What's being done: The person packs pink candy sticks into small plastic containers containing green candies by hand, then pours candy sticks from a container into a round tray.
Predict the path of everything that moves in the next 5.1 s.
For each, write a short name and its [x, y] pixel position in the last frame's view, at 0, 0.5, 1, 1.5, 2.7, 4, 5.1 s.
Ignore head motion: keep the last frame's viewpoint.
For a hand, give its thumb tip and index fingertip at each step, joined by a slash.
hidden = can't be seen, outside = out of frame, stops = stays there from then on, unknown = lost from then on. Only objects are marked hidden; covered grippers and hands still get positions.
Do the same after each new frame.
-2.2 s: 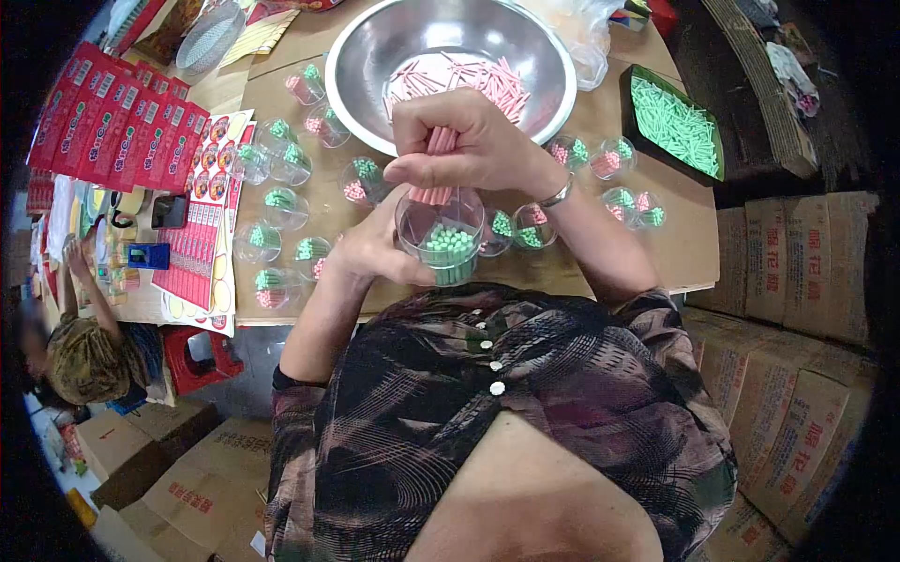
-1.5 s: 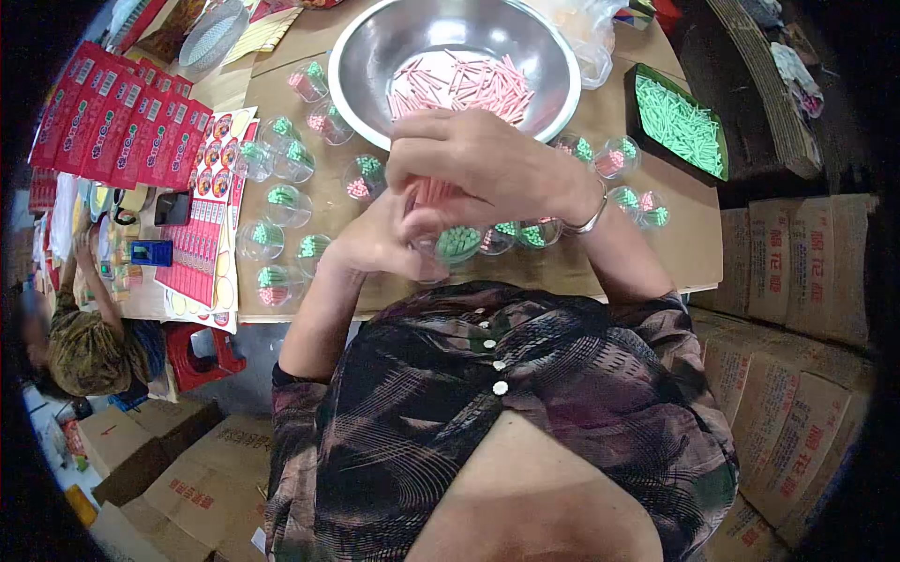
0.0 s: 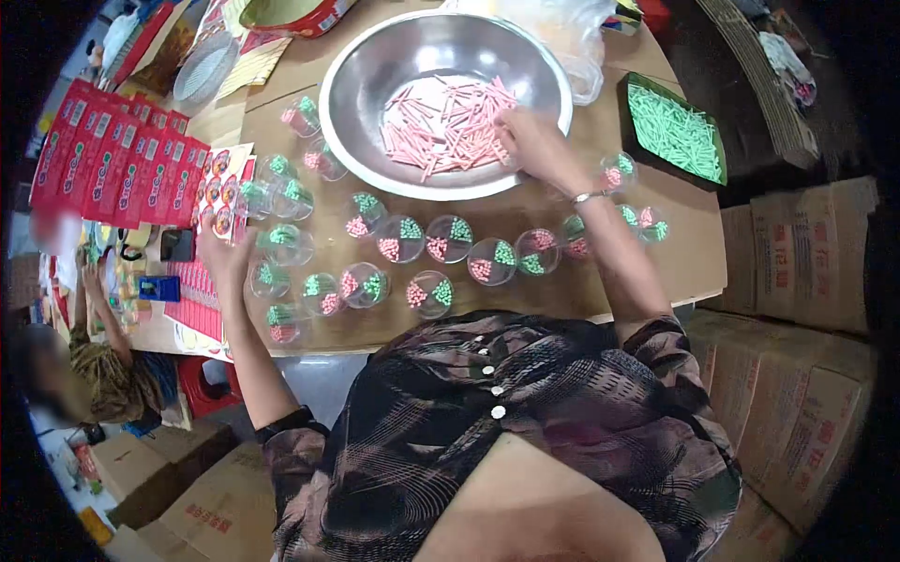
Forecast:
clear plastic candy container: [232, 257] [250, 254] stops
bunch of pink candy sticks: hidden hidden hidden hidden [470, 125] [465, 84] [442, 376]
left hand: [249, 231]/[214, 216] [411, 168]/[411, 121] [490, 164]/[460, 120] [478, 151]/[466, 152] [472, 143]/[464, 119] [451, 76]/[454, 93] [261, 280]/[226, 271]
right hand: [503, 134]/[504, 132] [488, 116]/[479, 111] [512, 113]/[506, 104] [508, 117]/[505, 111] [461, 86]/[480, 101] [462, 70]/[458, 90] [428, 400]/[447, 383]

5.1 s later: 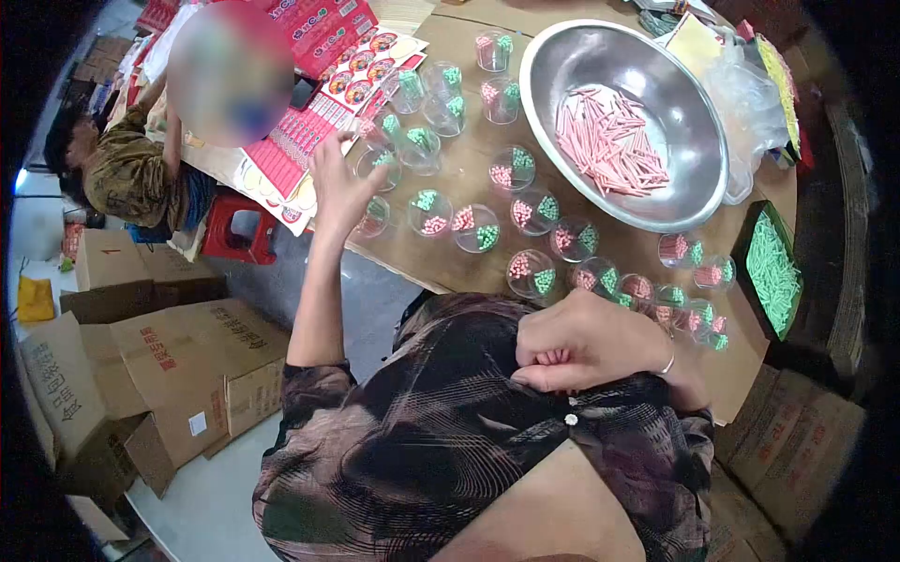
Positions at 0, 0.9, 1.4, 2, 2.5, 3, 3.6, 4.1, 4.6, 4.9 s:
clear plastic candy container: [418, 149] [508, 154] [605, 203] [620, 207] [634, 217] [643, 188] [630, 97] [453, 126] [448, 158] [450, 159]
bunch of pink candy sticks: [551, 357] [650, 222] [669, 238] [645, 240] [652, 249] [671, 221] [649, 113] [468, 136] [456, 160] [450, 171]
left hand: [383, 165]/[351, 136] [528, 201]/[515, 119] [625, 252]/[637, 175] [627, 252]/[648, 178] [637, 254]/[673, 184] [653, 230]/[670, 165] [659, 131]/[643, 70] [484, 147]/[461, 98] [474, 157]/[465, 110] [621, 165]/[616, 129]
right hand: [525, 372]/[551, 366] [659, 166]/[646, 191] [632, 206]/[649, 220] [627, 235]/[647, 247] [625, 261]/[648, 263] [650, 198]/[662, 187] [687, 130]/[688, 125] [642, 188]/[645, 178] [621, 187]/[625, 180] [648, 150]/[648, 148]

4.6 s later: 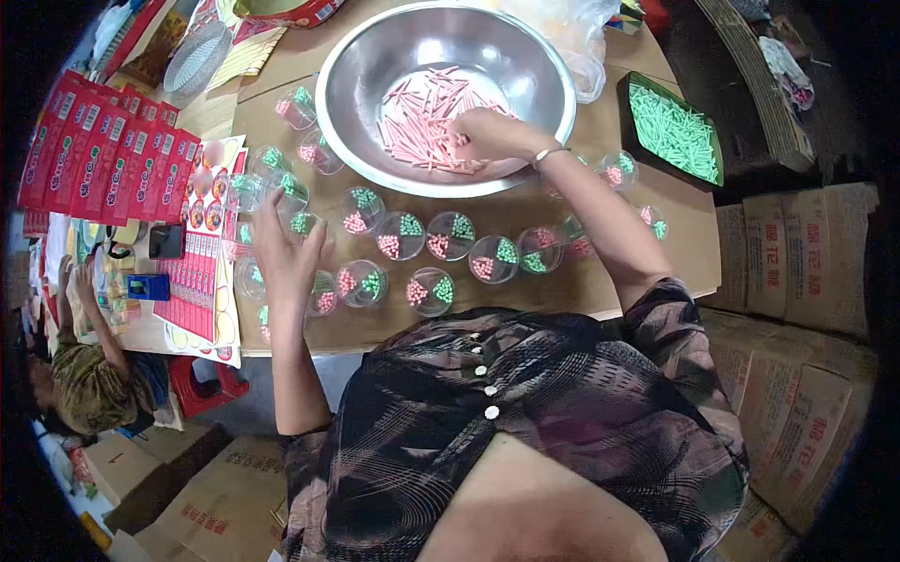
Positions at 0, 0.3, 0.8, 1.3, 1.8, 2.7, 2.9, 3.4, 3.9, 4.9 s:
clear plastic candy container: [305, 235] [308, 234] [308, 234] [308, 234] [304, 226] [367, 126] [396, 120] [402, 116] [421, 127] [445, 140]
small bunch of pink candy sticks: hidden hidden [481, 108] [469, 103] [467, 129] [510, 115] [485, 114] [434, 136] [439, 145] [461, 146]
left hand: [318, 225]/[285, 192] [446, 146]/[426, 113] [475, 127]/[483, 135] [462, 101]/[466, 99] [324, 226]/[283, 195] [411, 140]/[321, 101] [447, 133]/[353, 88] [449, 128]/[350, 89] [452, 137]/[368, 89] [492, 166]/[426, 112]
right hand: [472, 157]/[473, 148] [461, 115]/[460, 114] [474, 98]/[475, 101] [471, 93]/[467, 101] [459, 133]/[448, 121] [509, 125]/[499, 105] [495, 131]/[493, 96] [466, 173]/[447, 152] [483, 165]/[455, 149] [485, 159]/[465, 130]

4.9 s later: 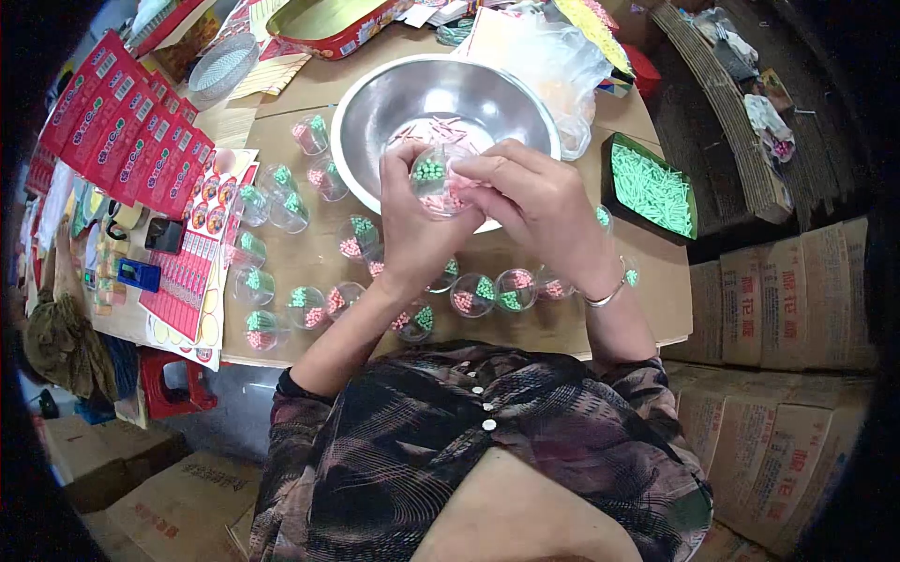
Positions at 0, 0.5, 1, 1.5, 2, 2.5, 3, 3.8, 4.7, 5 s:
clear plastic candy container: [443, 180] [419, 169] [413, 167] [417, 178] [406, 183] [407, 177] [402, 174] [409, 165] [393, 174] [331, 186]
left hand: [481, 202]/[432, 151] [454, 185]/[407, 146] [449, 178]/[400, 136] [451, 185]/[397, 142] [438, 190]/[384, 154] [444, 183]/[384, 157] [438, 183]/[388, 147] [429, 173]/[396, 137] [430, 180]/[377, 136] [367, 198]/[322, 169]
right hand: [476, 193]/[463, 167] [485, 153]/[488, 102] [424, 229]/[418, 157] [434, 182]/[429, 151] [432, 190]/[426, 173] [459, 192]/[448, 171] [475, 161]/[467, 140] [439, 178]/[441, 167] [454, 179]/[448, 167] [476, 183]/[467, 173]

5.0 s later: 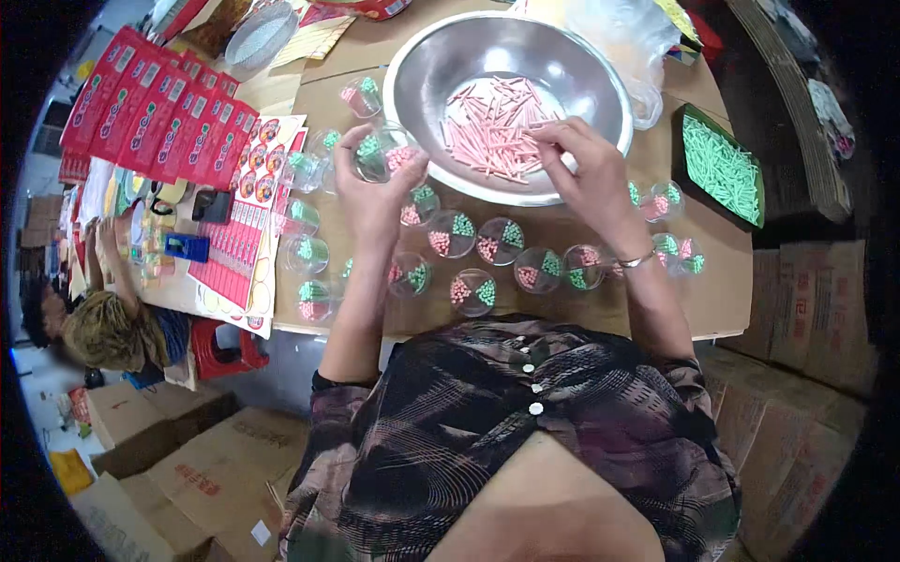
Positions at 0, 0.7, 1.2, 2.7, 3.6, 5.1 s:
clear plastic candy container: [385, 155] hidden hidden hidden [364, 214] [364, 214]
clear plastic candy container: [305, 254] [305, 254] [305, 254] [305, 254] [305, 254] [537, 208]
bunch of pink candy sticks: hidden hidden hidden [526, 120] [526, 120] [567, 174]
left hand: [426, 167]/[374, 136] [459, 169]/[482, 129] [464, 155]/[477, 140] [541, 146]/[548, 127] [538, 127]/[521, 108] [535, 242]/[537, 158]
right hand: [546, 154]/[537, 142] [571, 159]/[570, 157] [571, 156]/[570, 154] [518, 115]/[518, 98] [542, 82]/[530, 99] [550, 140]/[548, 154]

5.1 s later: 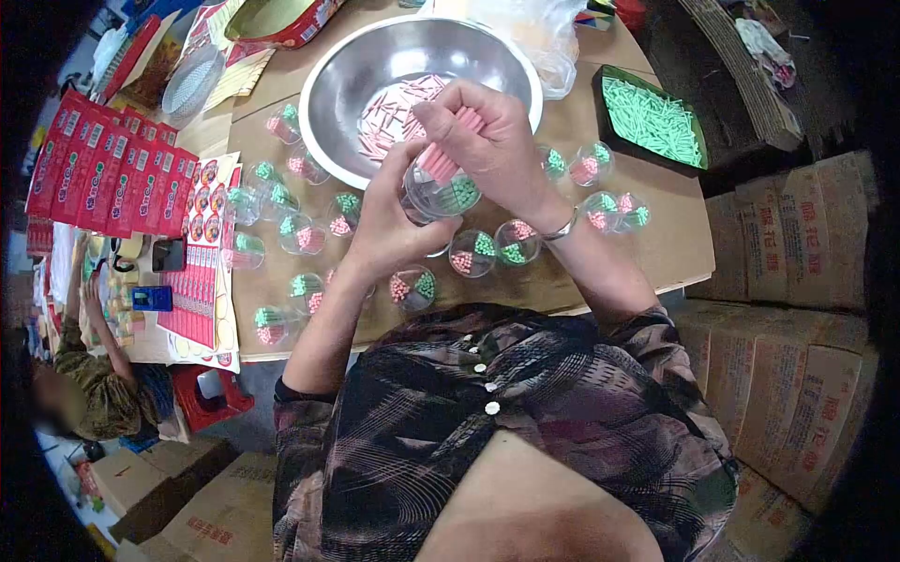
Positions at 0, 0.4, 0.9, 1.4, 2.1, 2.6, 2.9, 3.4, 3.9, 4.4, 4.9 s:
clear plastic candy container: [442, 188] [443, 192] [451, 170] [448, 147] [418, 129] [418, 137] [416, 146] [393, 135] [372, 153] [378, 138] [386, 134]
bunch of pink candy sticks: [450, 146] [442, 143] [444, 127] [434, 117] [410, 121] [406, 132] [406, 140] [376, 133] [354, 155] [363, 144] [372, 139]
left hand: [448, 222]/[433, 141] [449, 227]/[441, 150] [442, 210]/[449, 151] [443, 177]/[447, 128] [424, 161]/[416, 99] [428, 167]/[412, 110] [433, 175]/[416, 117] [423, 168]/[385, 110] [400, 183]/[364, 117] [408, 163]/[368, 107] [414, 158]/[375, 105]
right hand: [423, 118]/[430, 132] [407, 127]/[429, 136] [415, 124]/[436, 118] [414, 92]/[411, 81] [457, 72]/[453, 70] [413, 88]/[412, 76] [400, 109]/[386, 82] [399, 163]/[385, 113] [459, 164]/[462, 159] [451, 112]/[446, 111] [414, 120]/[404, 108]

